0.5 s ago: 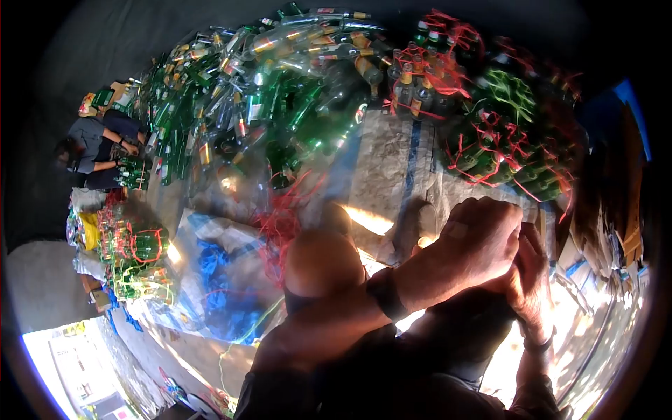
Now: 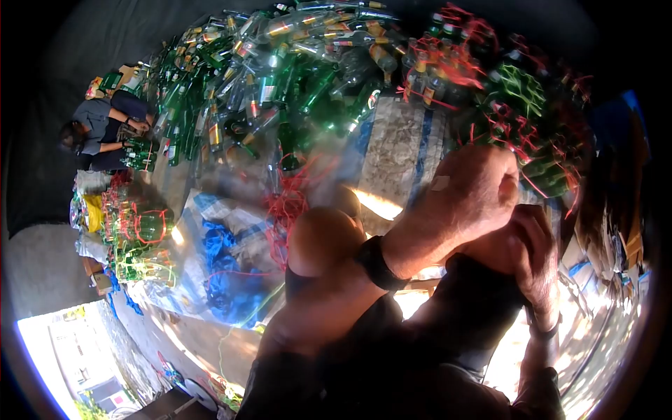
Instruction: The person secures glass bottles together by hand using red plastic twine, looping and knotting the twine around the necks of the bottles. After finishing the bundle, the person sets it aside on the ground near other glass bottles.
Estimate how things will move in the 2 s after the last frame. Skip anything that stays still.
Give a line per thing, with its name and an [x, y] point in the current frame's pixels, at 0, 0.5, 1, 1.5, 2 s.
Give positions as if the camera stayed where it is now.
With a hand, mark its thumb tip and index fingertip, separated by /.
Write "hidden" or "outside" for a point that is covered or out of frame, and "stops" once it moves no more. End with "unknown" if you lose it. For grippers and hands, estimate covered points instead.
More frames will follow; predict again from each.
left hand: [506, 173]/[504, 176] [549, 285]/[549, 280] outside [435, 381]/[454, 381] [336, 322]/[337, 320]

